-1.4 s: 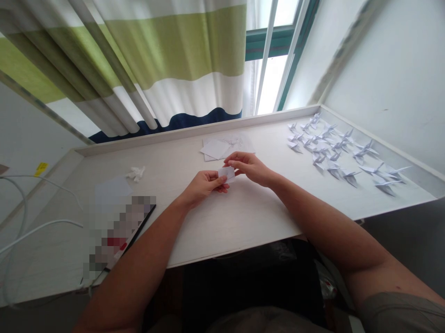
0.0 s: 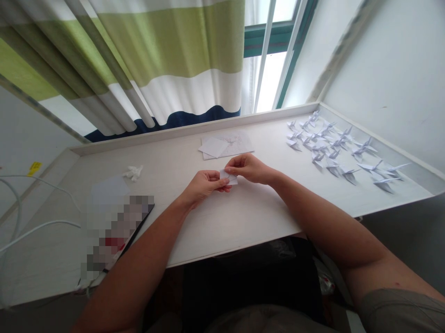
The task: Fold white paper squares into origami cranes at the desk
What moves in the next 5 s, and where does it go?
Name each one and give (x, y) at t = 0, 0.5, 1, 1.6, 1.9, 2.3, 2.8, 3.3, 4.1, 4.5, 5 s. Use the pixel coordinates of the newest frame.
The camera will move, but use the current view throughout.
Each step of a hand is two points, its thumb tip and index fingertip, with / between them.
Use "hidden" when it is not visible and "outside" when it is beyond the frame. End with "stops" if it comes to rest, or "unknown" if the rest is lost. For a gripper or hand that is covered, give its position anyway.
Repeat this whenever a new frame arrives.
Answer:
small folded white origami paper: (228, 178) (224, 169) (227, 165) (227, 163) (227, 162) (226, 162) (224, 164) (222, 163) (226, 164) (227, 165) (219, 164)
left hand: (234, 180)/(220, 186) (232, 171)/(228, 173) (231, 168)/(235, 171) (233, 174)/(237, 170) (232, 170)/(237, 169) (234, 172)/(237, 169) (234, 169)/(236, 172) (231, 167)/(233, 167) (236, 171)/(235, 172) (235, 170)/(236, 171) (225, 161)/(228, 166)
right hand: (223, 171)/(226, 176) (222, 162)/(220, 166) (224, 160)/(228, 166) (225, 160)/(228, 164) (225, 158)/(228, 163) (225, 158)/(228, 163) (222, 167)/(226, 167) (224, 163)/(223, 167) (219, 165)/(219, 166) (220, 166)/(219, 168) (220, 161)/(222, 167)

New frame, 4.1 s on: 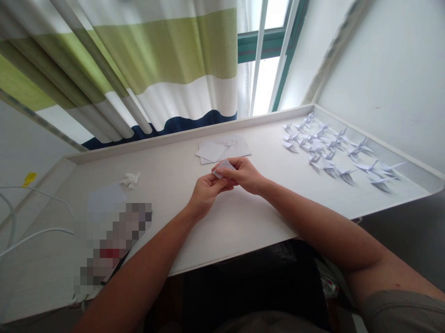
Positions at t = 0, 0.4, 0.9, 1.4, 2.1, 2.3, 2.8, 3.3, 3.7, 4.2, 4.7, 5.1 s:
left hand: (232, 176)/(232, 177) (232, 175)/(233, 175) (221, 167)/(225, 171) (219, 166)/(222, 174) (216, 164)/(219, 175) (216, 164)/(221, 175) (220, 164)/(220, 178) (224, 166)/(221, 180) (225, 169)/(226, 178) (228, 172)/(227, 177) stops
right hand: (216, 171)/(216, 172) (217, 171)/(216, 173) (216, 167)/(219, 172) (217, 164)/(219, 172) (217, 161)/(220, 171) (217, 160)/(220, 171) (219, 160)/(224, 172) (210, 170)/(217, 173) (212, 168)/(221, 174) (215, 164)/(224, 172) stops

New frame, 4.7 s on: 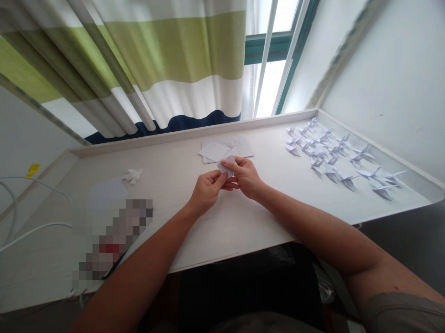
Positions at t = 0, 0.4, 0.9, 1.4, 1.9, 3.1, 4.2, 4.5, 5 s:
small folded white origami paper: (227, 166) (224, 167) (217, 162) (214, 168) (215, 171) (215, 169) (220, 164) (219, 164) (224, 165)
left hand: (233, 172)/(233, 179) (231, 170)/(231, 177) (224, 164)/(224, 169) (222, 165)/(220, 166) (222, 166)/(221, 168) (221, 164)/(218, 168) (228, 168)/(227, 174) (227, 167)/(223, 175) (224, 174)/(224, 159)
right hand: (220, 160)/(228, 169) (219, 161)/(227, 171) (224, 161)/(230, 156) (219, 168)/(217, 164) (218, 166)/(221, 169) (220, 163)/(223, 170) (226, 159)/(229, 168) stops

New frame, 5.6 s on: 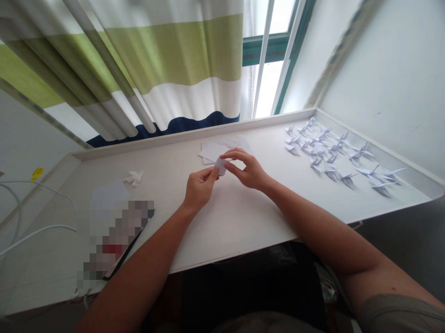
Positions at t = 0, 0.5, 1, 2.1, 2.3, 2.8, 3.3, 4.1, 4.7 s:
small folded white origami paper: (220, 166) (226, 174) (224, 175) (222, 166) (219, 167) (219, 170) (222, 171) stops
left hand: (221, 168)/(224, 171) (228, 171)/(230, 175) (222, 167)/(226, 174) (225, 168)/(221, 163) (223, 168)/(222, 162) (225, 170)/(223, 166) (221, 167)/(223, 169) (223, 168)/(223, 169) (230, 173)/(222, 168)
right hand: (222, 165)/(220, 160) (222, 169)/(223, 171) (224, 169)/(223, 172) (219, 165)/(221, 170) (218, 167)/(219, 172) (216, 167)/(221, 170) (216, 169)/(221, 172) (217, 169)/(221, 168) (216, 172)/(218, 168)

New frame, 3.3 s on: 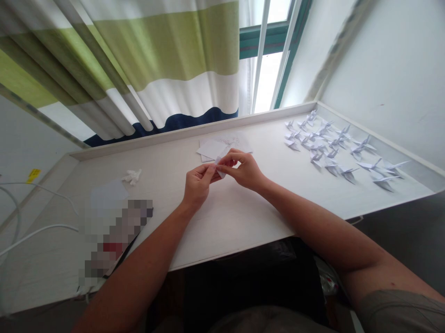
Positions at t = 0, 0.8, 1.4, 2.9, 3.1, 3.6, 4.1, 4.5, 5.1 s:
left hand: (218, 164)/(221, 166) (221, 165)/(221, 166) (228, 170)/(220, 164) (231, 173)/(232, 179) (232, 172)/(232, 179) (228, 167)/(229, 168) (212, 163)/(211, 167) (213, 165)/(216, 167) (222, 166)/(221, 166)
right hand: (213, 166)/(218, 169) (215, 166)/(219, 164) (214, 169)/(215, 165) (218, 163)/(222, 161) (218, 163)/(222, 161) (216, 165)/(220, 164) (227, 164)/(214, 158) (222, 168)/(212, 169) (217, 167)/(221, 168)

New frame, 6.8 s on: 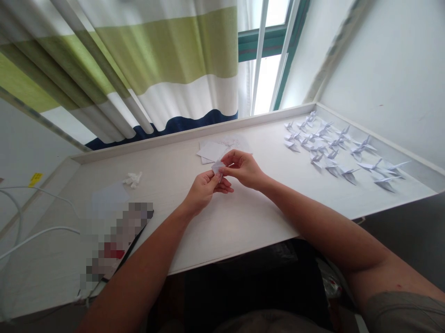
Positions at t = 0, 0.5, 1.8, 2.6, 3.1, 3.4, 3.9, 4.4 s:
left hand: (226, 170)/(227, 179) (228, 173)/(226, 182) (231, 178)/(230, 182) (230, 174)/(230, 180) (227, 170)/(229, 178) (227, 170)/(227, 180) (230, 177)/(230, 181) (228, 173)/(228, 182)
right hand: (216, 171)/(222, 164) (217, 173)/(225, 177) (219, 171)/(229, 176) (217, 170)/(225, 175) (217, 168)/(224, 175) (217, 170)/(225, 175) (220, 164)/(226, 172) (219, 165)/(226, 172)

